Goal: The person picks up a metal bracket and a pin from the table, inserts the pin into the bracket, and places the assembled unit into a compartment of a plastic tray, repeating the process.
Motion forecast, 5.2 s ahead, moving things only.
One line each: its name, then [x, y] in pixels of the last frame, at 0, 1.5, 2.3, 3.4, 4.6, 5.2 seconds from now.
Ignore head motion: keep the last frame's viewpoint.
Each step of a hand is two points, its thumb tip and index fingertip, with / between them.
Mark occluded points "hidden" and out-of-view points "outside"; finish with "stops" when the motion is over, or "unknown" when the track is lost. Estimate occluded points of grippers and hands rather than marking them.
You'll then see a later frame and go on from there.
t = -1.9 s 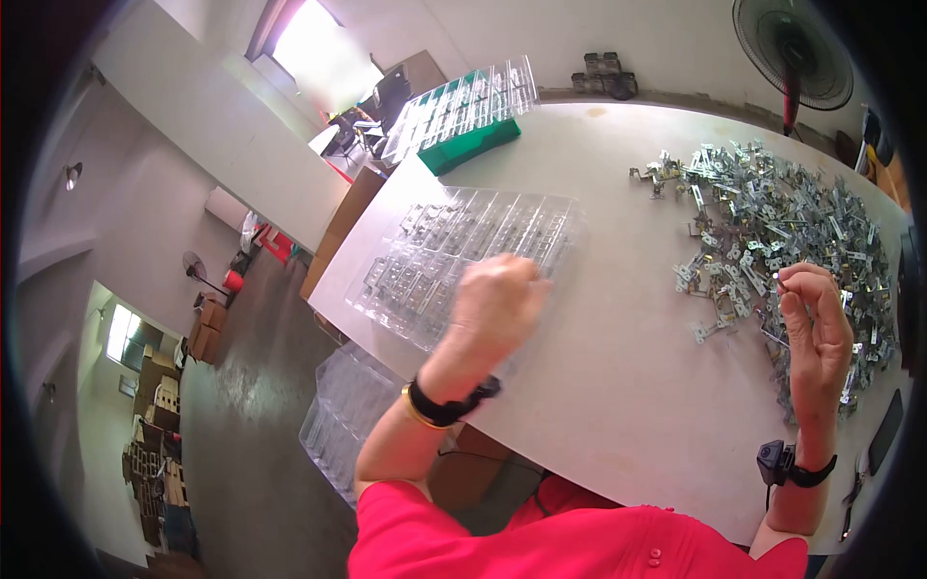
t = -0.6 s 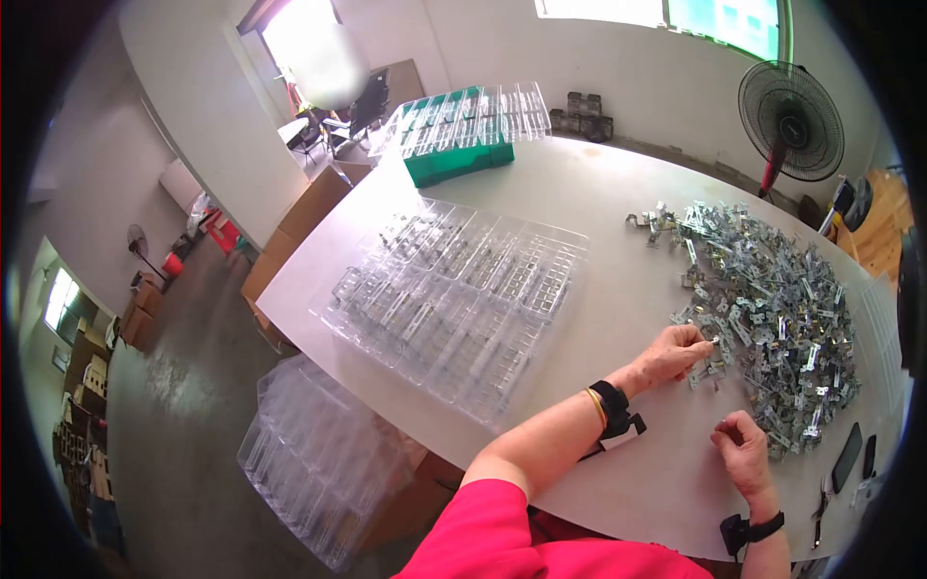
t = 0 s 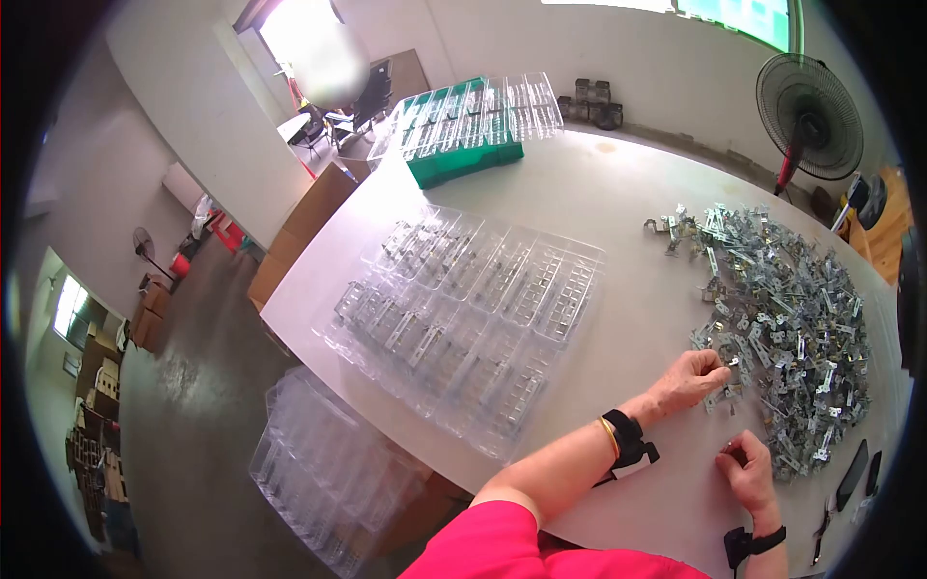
small metal pin: hidden [722, 437] [718, 436] [749, 401] [746, 351] [749, 356]
slotted silver metal bracket: hidden [725, 392] hidden [721, 366] [730, 365] [707, 354]
left hand: [728, 371]/[715, 383] [725, 387]/[717, 379] [735, 368]/[721, 374] [721, 351]/[722, 361] [724, 371]/[719, 369] [709, 341]/[713, 336]
right hand: [721, 461]/[729, 455] [720, 450]/[726, 440] [717, 450]/[723, 440] [749, 413]/[747, 414] [748, 354]/[751, 353] [746, 359]/[749, 358]

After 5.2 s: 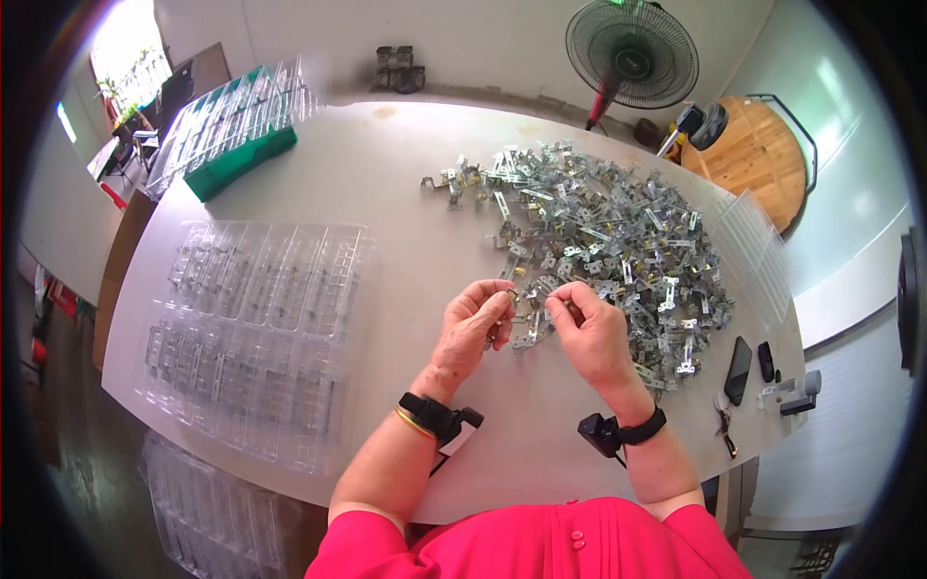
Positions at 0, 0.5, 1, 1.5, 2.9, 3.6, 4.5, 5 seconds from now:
small metal pin: [558, 300] [548, 302] [539, 305] [537, 309] [546, 312] [555, 309] [569, 297] [557, 310]
slotted silver metal bracket: [507, 307] [513, 306] [522, 309] [530, 318] [531, 319] [538, 338] [530, 302] [513, 297]
left hand: [503, 294]/[511, 286] [509, 296]/[514, 292] [513, 303]/[519, 297] [525, 313]/[529, 312] [525, 315]/[527, 308] [538, 336]/[534, 331] [511, 302]/[524, 277] [499, 299]/[518, 289]
right hand: [553, 303]/[558, 301] [551, 308]/[555, 307] [545, 310]/[551, 300] [544, 314]/[543, 316] [558, 320]/[553, 312] [558, 310]/[556, 318] [580, 300]/[571, 299] [564, 310]/[559, 314]

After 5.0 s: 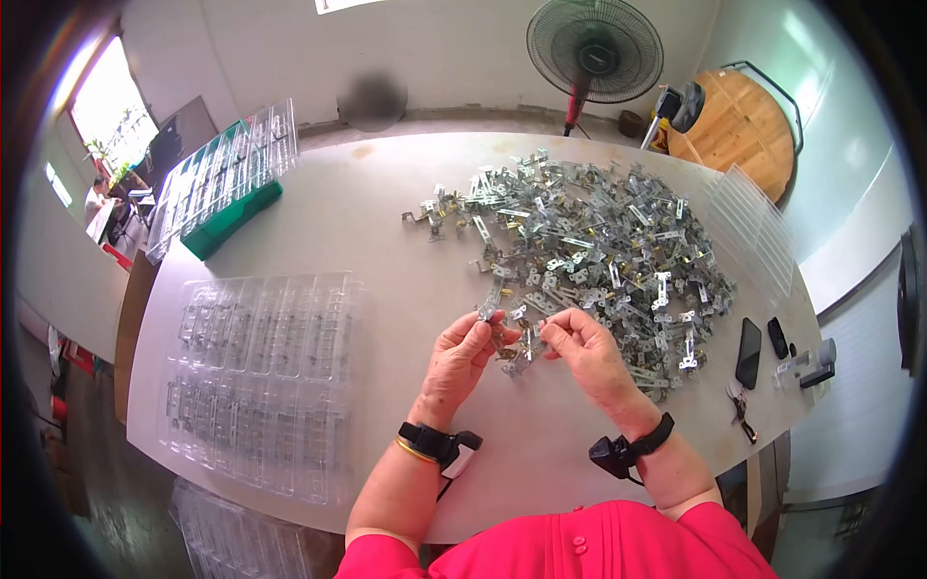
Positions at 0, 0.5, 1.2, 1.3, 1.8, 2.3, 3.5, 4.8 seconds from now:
small metal pin: [540, 327] [519, 332] hidden hidden hidden [543, 327] [538, 347] hidden
slotted silver metal bracket: [494, 321] [501, 336] [518, 337] [518, 339] [523, 348] [505, 339] [523, 361] [528, 347]
left hand: [480, 325]/[499, 313] [489, 324]/[503, 327] [512, 339]/[518, 343] [516, 343]/[521, 346] [526, 353]/[527, 357] [494, 330]/[507, 340] [520, 349]/[522, 364] [536, 356]/[526, 350]
right hand: [547, 327]/[543, 331] [528, 335]/[530, 334] [530, 345]/[528, 329] [529, 348]/[526, 337] [535, 339]/[536, 340] [550, 329]/[550, 333] [548, 337]/[538, 348] [550, 344]/[549, 350]

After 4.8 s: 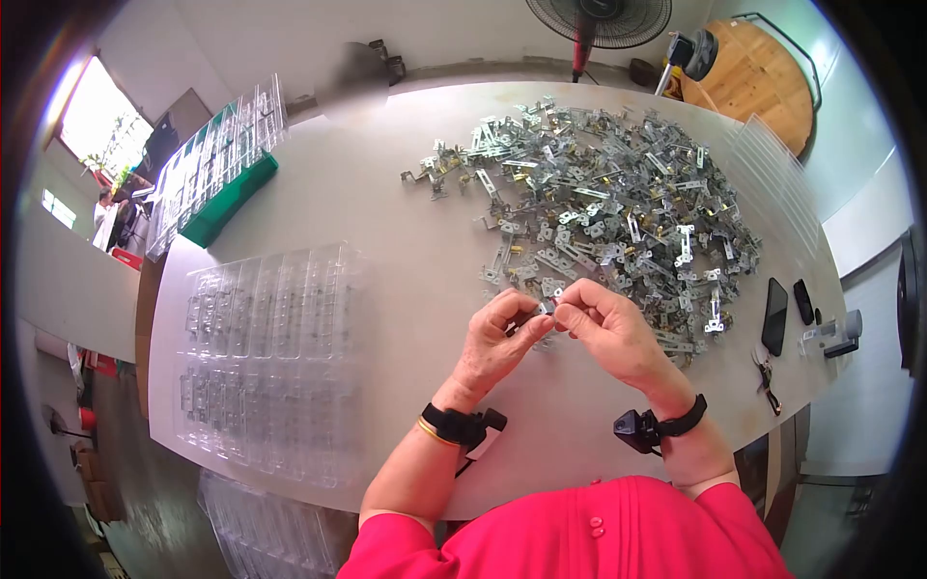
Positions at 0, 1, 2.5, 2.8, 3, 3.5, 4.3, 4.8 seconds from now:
small metal pin: hidden [578, 285] hidden hidden hidden hidden [577, 414] [553, 424]
slotted silver metal bracket: [539, 311] [544, 316] [564, 297] [569, 301] [579, 324] [609, 323] [553, 344] [426, 376]
left hand: [549, 321]/[538, 314] [536, 312]/[544, 319] [547, 316]/[542, 297] [554, 323]/[553, 306] [568, 341]/[568, 322] [567, 332]/[565, 288] [527, 322]/[553, 314] [418, 364]/[437, 362]
right hand: [562, 308]/[562, 314] [589, 290]/[587, 297] [570, 318]/[575, 318] [596, 302]/[594, 300] [608, 316]/[602, 315] [621, 365]/[623, 358] [583, 415]/[580, 414] [568, 421]/[564, 416]

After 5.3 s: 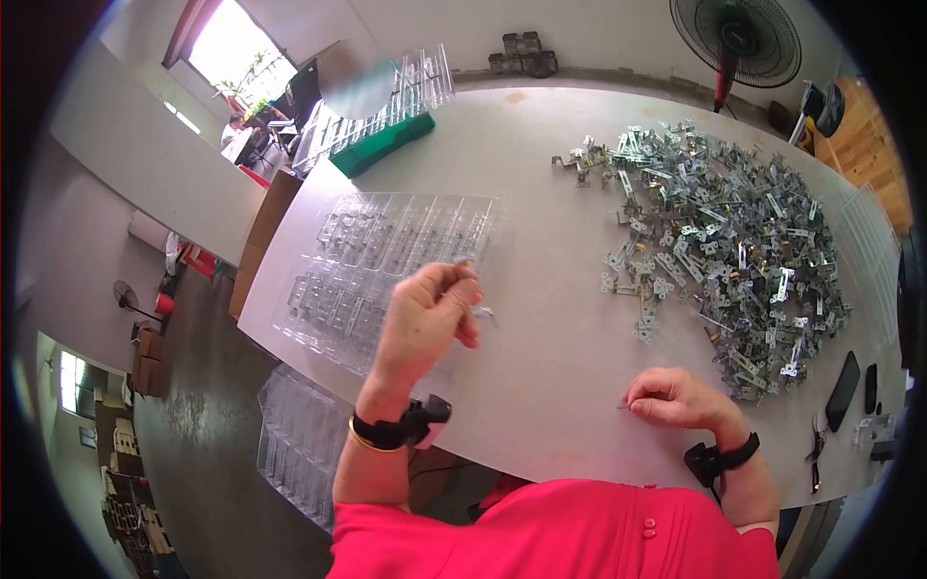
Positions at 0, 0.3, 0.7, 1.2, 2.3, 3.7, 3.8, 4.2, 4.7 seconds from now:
slotted silver metal bracket: [472, 289] [361, 241] [371, 232] [386, 226] hidden hidden hidden hidden hidden
left hand: [473, 280]/[479, 284] [369, 237]/[367, 243] [377, 226]/[369, 231] [385, 230]/[378, 237] [702, 265]/[687, 251] [628, 257]/[617, 249] [633, 260]/[623, 253] [607, 247]/[602, 246] [621, 263]/[606, 249]

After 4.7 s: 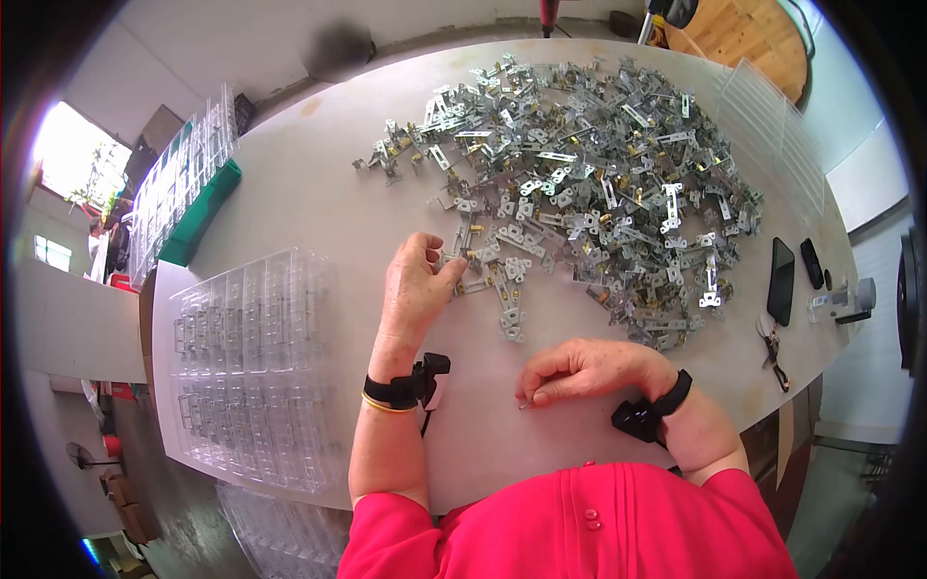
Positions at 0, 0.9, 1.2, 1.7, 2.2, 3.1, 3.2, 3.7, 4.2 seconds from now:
small metal pin: [523, 405] [518, 414] [493, 433] [453, 462] [497, 405] [599, 248] [595, 261] [588, 263] [563, 281]
slotted silver metal bracket: [461, 239] [451, 239] [452, 238] [451, 236] [453, 221] [565, 276] [565, 284] [556, 286] [537, 275]
left hand: [458, 260]/[437, 247] [438, 249]/[423, 236] [440, 250]/[429, 243] [441, 248]/[430, 239] [437, 248]/[427, 231] [542, 295]/[530, 265] [542, 289]/[530, 262] [535, 278]/[549, 293] [521, 270]/[532, 280]
right hand: [538, 403]/[527, 400] [535, 412]/[526, 411] [482, 452]/[479, 451] [474, 452]/[466, 445] [495, 395]/[493, 393] [612, 257]/[605, 252] [609, 269]/[603, 263] [596, 274]/[596, 266] [577, 298]/[578, 293]

